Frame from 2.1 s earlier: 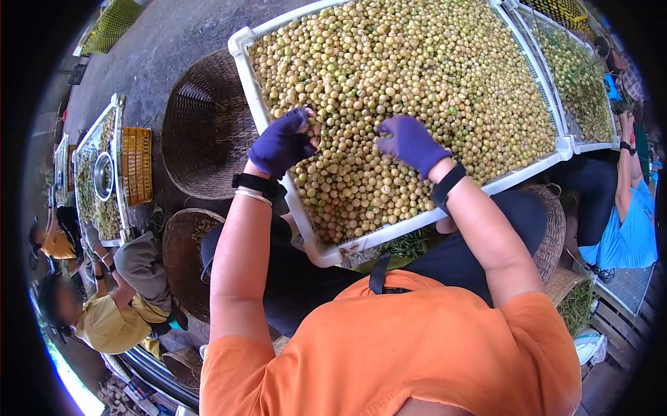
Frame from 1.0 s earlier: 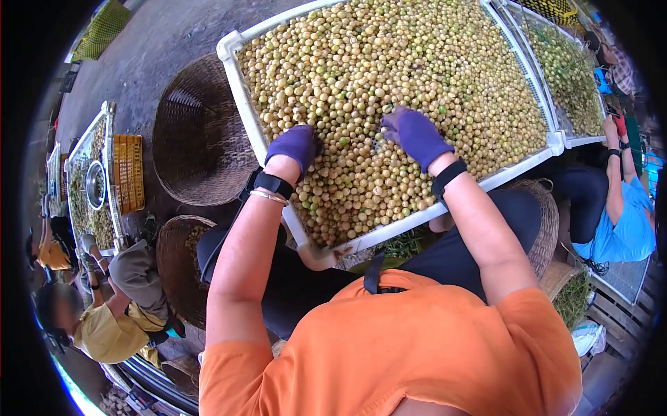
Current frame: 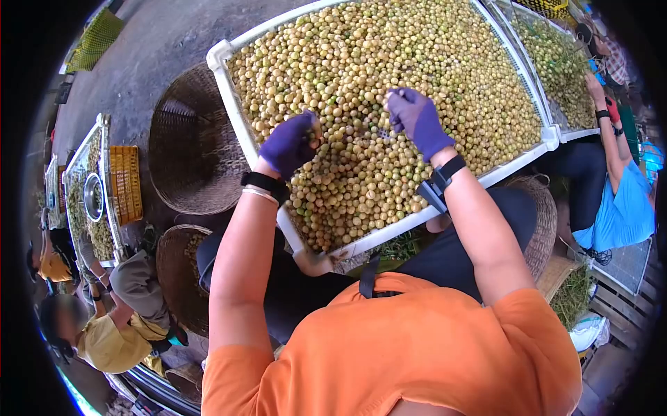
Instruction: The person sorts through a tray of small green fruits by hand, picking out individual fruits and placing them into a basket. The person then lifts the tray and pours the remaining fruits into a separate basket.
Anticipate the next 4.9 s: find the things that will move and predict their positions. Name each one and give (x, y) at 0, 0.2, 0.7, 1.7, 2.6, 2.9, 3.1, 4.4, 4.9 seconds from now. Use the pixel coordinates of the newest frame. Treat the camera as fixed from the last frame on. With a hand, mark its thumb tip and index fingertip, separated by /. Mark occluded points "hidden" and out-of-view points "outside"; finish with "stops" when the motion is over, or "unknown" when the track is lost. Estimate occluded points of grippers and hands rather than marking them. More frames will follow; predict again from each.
handful of small green fruits: (312, 135) (326, 124) hidden hidden hidden hidden hidden hidden (311, 116)
left hand: (320, 125)/(317, 133) (324, 105)/(324, 109) (358, 118)/(357, 118) (371, 123)/(358, 122) (341, 116)/(344, 120) (356, 110)/(355, 111) (357, 118)/(355, 119) (338, 100)/(331, 98) (309, 98)/(322, 103)
right hand: (390, 97)/(384, 100) (377, 99)/(379, 98) (381, 110)/(379, 112) (391, 94)/(389, 106) (373, 116)/(373, 114) (398, 87)/(395, 92) (387, 114)/(387, 113) (392, 88)/(382, 90) (368, 104)/(367, 110)

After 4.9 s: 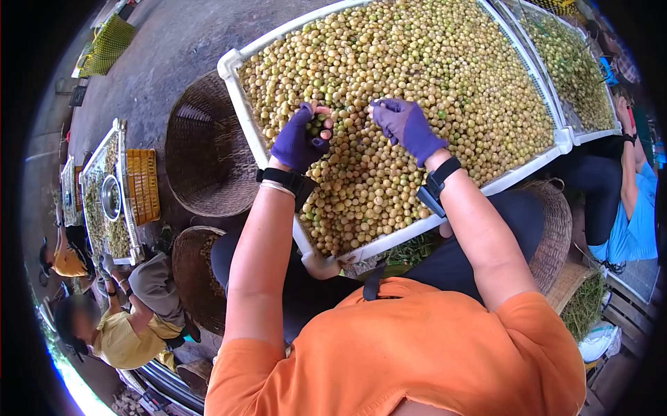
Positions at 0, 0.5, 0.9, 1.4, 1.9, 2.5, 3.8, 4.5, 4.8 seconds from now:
handful of small green fruits: (317, 124) (319, 119) (321, 115) (322, 111) (319, 124) (361, 141) (408, 181) (398, 175) (442, 195)
pale yellow fruit: hidden hidden hidden (376, 100) (587, 208) hidden hidden hidden hidden
left hand: (314, 106)/(327, 111) (347, 130)/(337, 128) (335, 109)/(331, 107) (327, 93)/(334, 96) (321, 107)/(327, 108) (360, 122)/(368, 128) (406, 186)/(411, 176) (405, 189)/(402, 169) (403, 195)/(400, 173)
right hand: (373, 111)/(374, 116) (367, 118)/(369, 112) (367, 126)/(362, 119) (382, 98)/(382, 109) (597, 219)/(585, 214) (514, 351)/(511, 354) (418, 165)/(391, 172) (406, 170)/(395, 169) (412, 170)/(394, 171)

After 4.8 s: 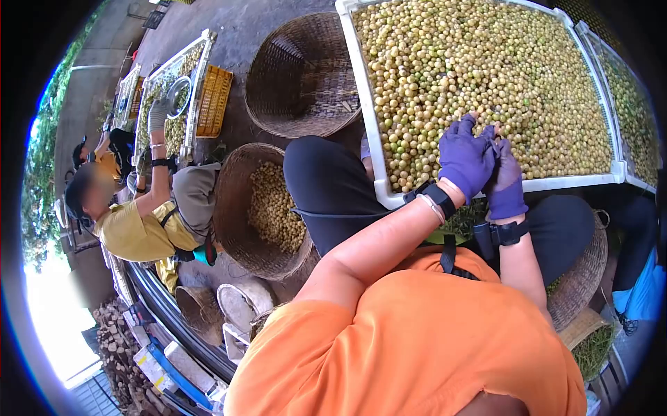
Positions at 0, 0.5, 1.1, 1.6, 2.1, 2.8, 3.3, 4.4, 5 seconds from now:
handful of small green fruits: (525, 160) (570, 210) (603, 265) hidden hidden hidden hidden hidden hidden
left hand: (495, 146)/(496, 126) (489, 133)/(488, 124) (473, 200)/(485, 182) (464, 196)/(474, 184) (493, 93)/(494, 81) (508, 107)/(500, 103) (505, 113)/(502, 113) (495, 104)/(490, 103) (526, 135)/(521, 134)
right hand: (500, 135)/(485, 132) (493, 143)/(482, 144) (619, 256)/(612, 247) (644, 189)/(643, 169) (499, 132)/(496, 110) (513, 104)/(515, 99) (532, 126)/(537, 128) (535, 118)/(536, 118) (535, 118)/(535, 119)

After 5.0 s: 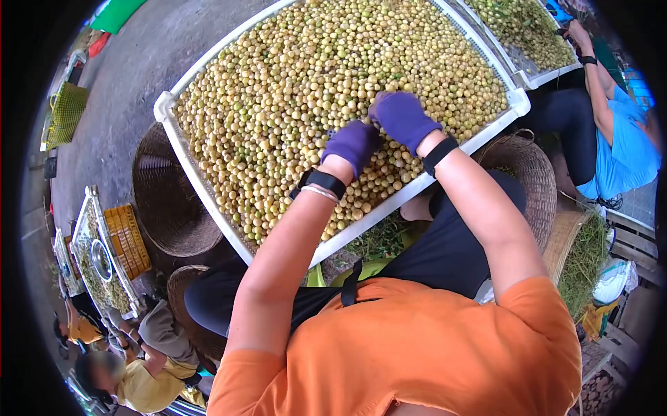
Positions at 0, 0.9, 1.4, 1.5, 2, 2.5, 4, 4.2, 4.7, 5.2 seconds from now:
left hand: (377, 140)/(374, 139) (360, 116)/(356, 114) (358, 120)/(355, 118) (360, 122)/(358, 118) (363, 126)/(359, 124) (347, 104)/(344, 103) (387, 158)/(393, 160) (409, 232)/(401, 231) (339, 133)/(333, 131) (335, 143)/(328, 144)
right hand: (379, 113)/(381, 113) (378, 111)/(380, 111) (378, 120)/(378, 118) (381, 107)/(380, 105) (376, 107)/(381, 102) (387, 73)/(384, 83) (386, 103)/(387, 110) (384, 135)/(392, 129) (384, 143)/(388, 135) (380, 134)/(387, 133)

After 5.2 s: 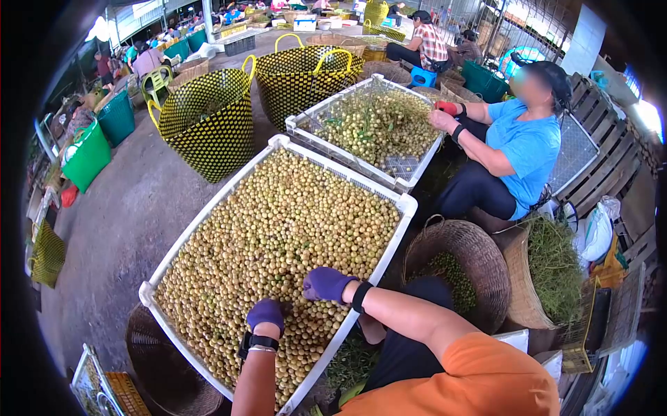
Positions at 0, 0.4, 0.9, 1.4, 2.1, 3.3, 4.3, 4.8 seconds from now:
handful of small green fruits: hidden (295, 293) (296, 313) (297, 290) (306, 258) hidden hidden hidden
handful of greenish-brown fruits: hidden (282, 318) (271, 317) (260, 316) hidden hidden hidden hidden
left hand: (279, 311)/(275, 312) (272, 303)/(276, 306) (277, 310)/(276, 309) (259, 310)/(258, 309) (263, 297)/(258, 293) (283, 306)/(281, 307) (264, 281)/(266, 282) (259, 289)/(258, 286)
right hand: (305, 295)/(310, 292) (284, 275)/(279, 285) (284, 292)/(280, 300) (292, 272)/(288, 279) (304, 240)/(295, 244) (279, 283)/(283, 275) (283, 280)/(286, 280) (315, 257)/(319, 261)

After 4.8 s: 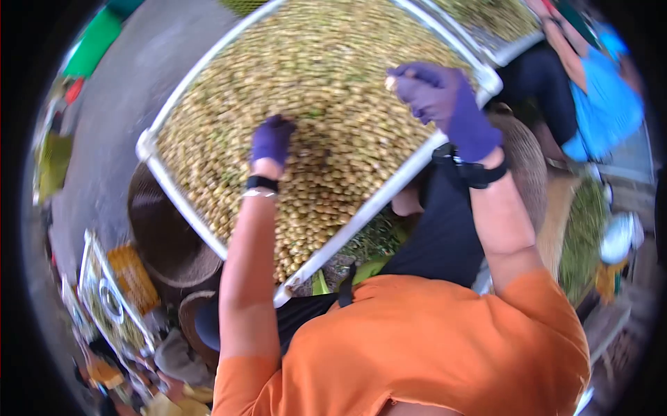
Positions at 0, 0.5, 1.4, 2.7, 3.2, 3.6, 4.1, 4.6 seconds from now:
handful of greenish-brown fruits: hidden (290, 139) hidden (276, 136) (279, 139) (282, 142) (286, 145) hidden
left hand: (289, 124)/(288, 121) (284, 121)/(289, 121) (307, 120)/(305, 113) (271, 118)/(278, 121) (280, 134)/(284, 133) (302, 144)/(302, 145) (282, 128)/(288, 131) (317, 105)/(314, 107)
right hand: (400, 84)/(400, 93) (533, 290)/(532, 292) (314, 111)/(313, 104) (307, 133)/(307, 129) (303, 122)/(306, 122) (336, 70)/(323, 83) (332, 102)/(335, 103) (331, 108)/(335, 107)

